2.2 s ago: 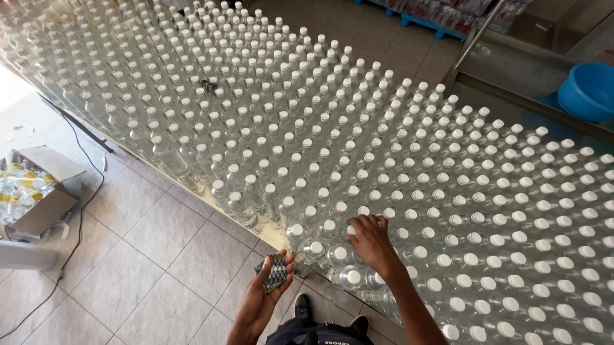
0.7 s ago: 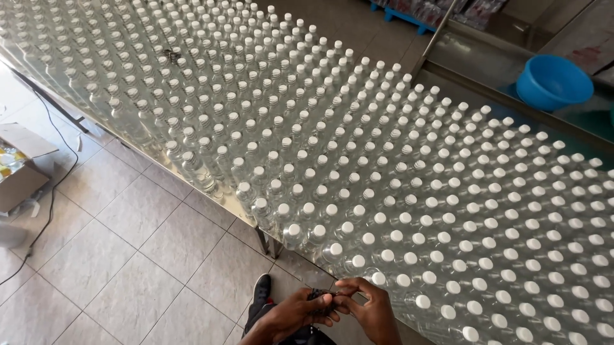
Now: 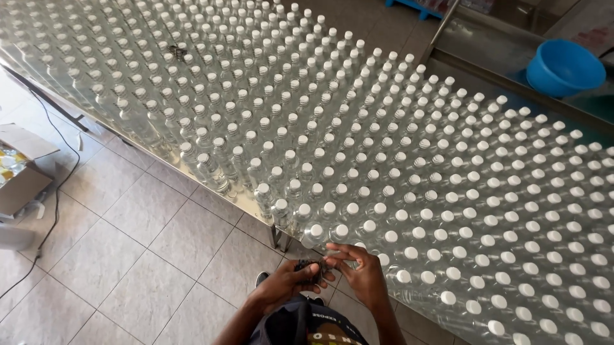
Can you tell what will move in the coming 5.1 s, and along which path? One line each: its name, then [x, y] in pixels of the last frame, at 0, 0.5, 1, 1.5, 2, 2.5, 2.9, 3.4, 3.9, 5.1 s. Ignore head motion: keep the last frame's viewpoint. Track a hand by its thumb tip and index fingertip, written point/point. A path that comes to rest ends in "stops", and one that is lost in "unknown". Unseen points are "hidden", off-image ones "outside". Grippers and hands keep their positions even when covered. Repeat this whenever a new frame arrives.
bunch of black patterned cap seals: [309, 270] [270, 249] [259, 256] [258, 251] [261, 251] [271, 252] [279, 257] [304, 259] [313, 261] [276, 249]
left hand: [317, 267]/[330, 270] [271, 239]/[288, 240] [258, 244]/[275, 244] [257, 239]/[275, 241] [260, 239]/[277, 241] [268, 241]/[285, 240] [285, 247]/[299, 251] [313, 259]/[322, 265] [320, 256]/[332, 261] [276, 240]/[291, 236]
right hand: [327, 261]/[328, 246] [339, 218]/[339, 211] [299, 206]/[296, 196] [302, 203]/[298, 195] [305, 219]/[306, 215] [305, 219]/[303, 210] [294, 247]/[296, 232] [315, 258]/[314, 250] [331, 252]/[334, 247] [326, 217]/[329, 210]

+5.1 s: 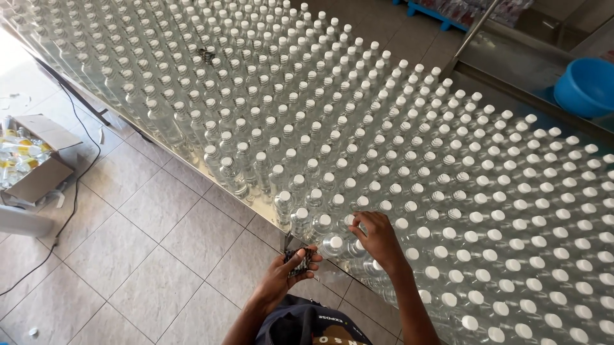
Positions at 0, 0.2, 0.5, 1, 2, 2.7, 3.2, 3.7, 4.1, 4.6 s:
bunch of black patterned cap seals: [300, 261] [300, 261] [305, 261] [321, 278] [307, 262] [310, 262] [289, 273] [212, 267] [210, 253] [239, 249]
clear bottle with white cap: [334, 244] [334, 244] [334, 244] [334, 244] [332, 242] [329, 246] [302, 262] [250, 197] [251, 190] [258, 187]
left hand: [301, 252]/[315, 249] [302, 252]/[315, 249] [308, 251]/[322, 248] [332, 277]/[341, 285] [310, 250]/[320, 253] [310, 251]/[318, 256] [289, 261]/[298, 266] [205, 256]/[220, 251] [205, 242]/[220, 240] [238, 236]/[255, 238]
right hand: [349, 231]/[353, 223] [348, 228]/[352, 225] [348, 228]/[353, 220] [332, 277]/[337, 273] [340, 243]/[335, 235] [328, 250]/[328, 235] [299, 267]/[297, 256] [246, 201]/[246, 191] [252, 187]/[250, 179] [258, 226]/[258, 216]

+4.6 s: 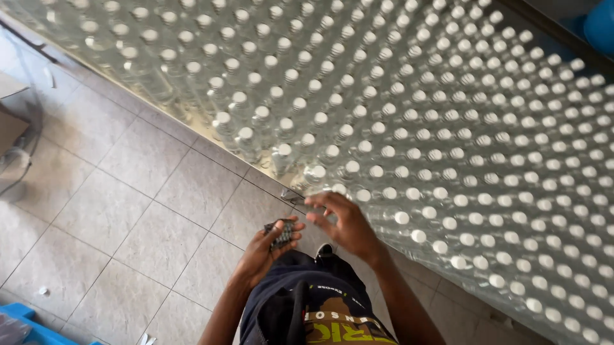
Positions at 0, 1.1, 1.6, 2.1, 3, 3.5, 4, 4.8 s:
bunch of black patterned cap seals: [281, 234] [400, 266] [385, 251] [389, 239] [405, 254] [388, 245] [385, 239] [401, 241]
left hand: [280, 222]/[294, 218] [405, 256]/[410, 249] [390, 239]/[395, 233] [394, 230]/[400, 225] [417, 248]/[423, 251] [395, 236]/[400, 232] [391, 231]/[396, 226] [406, 230]/[416, 229]
right hand: [309, 217]/[307, 204] [427, 217]/[423, 208] [415, 233]/[415, 219] [403, 225]/[401, 210] [417, 248]/[415, 234] [429, 188]/[425, 178] [431, 201]/[429, 196] [431, 221]/[436, 210]

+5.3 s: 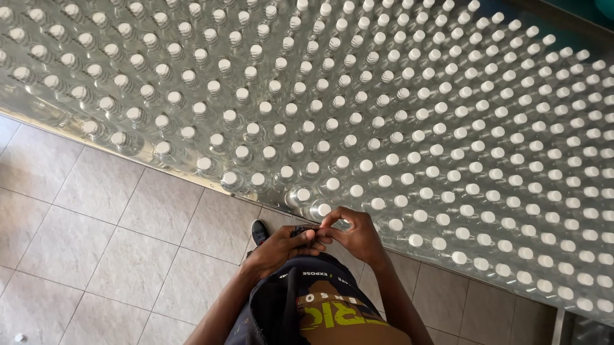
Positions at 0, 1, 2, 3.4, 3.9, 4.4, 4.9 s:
bunch of black patterned cap seals: [304, 237] [296, 226] [295, 221] [318, 240] [313, 255] [308, 248] [299, 230]
left hand: [314, 231]/[327, 233] [299, 216]/[313, 215] [298, 211]/[312, 210] [324, 230]/[336, 226] [313, 244]/[324, 235] [310, 238]/[322, 229] [306, 224]/[321, 226]
right hand: [319, 233]/[323, 225] [322, 217]/[328, 212] [319, 214]/[327, 193] [348, 207]/[347, 197] [349, 164]/[347, 154] [344, 170]/[347, 163] [310, 224]/[309, 217]

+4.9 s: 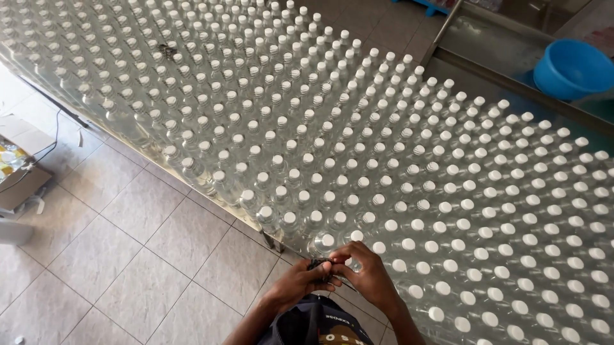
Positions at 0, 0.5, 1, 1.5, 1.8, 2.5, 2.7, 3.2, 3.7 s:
bunch of black patterned cap seals: [320, 269] [319, 268] [323, 249] [323, 247] [326, 246] [346, 257] [347, 258] [332, 262] [328, 264]
left hand: [329, 263]/[342, 270] [329, 265]/[341, 274] [325, 241]/[339, 245] [327, 239]/[340, 245] [328, 238]/[342, 246] [355, 251]/[367, 263] [352, 248]/[362, 252] [337, 252]/[346, 252] [332, 252]/[340, 252]
right hand: [332, 265]/[332, 258] [336, 267]/[337, 258] [362, 228]/[358, 220] [356, 240]/[361, 223] [357, 243]/[359, 228] [368, 251]/[371, 243] [408, 227]/[407, 220] [459, 137]/[456, 132] [441, 152]/[450, 149]

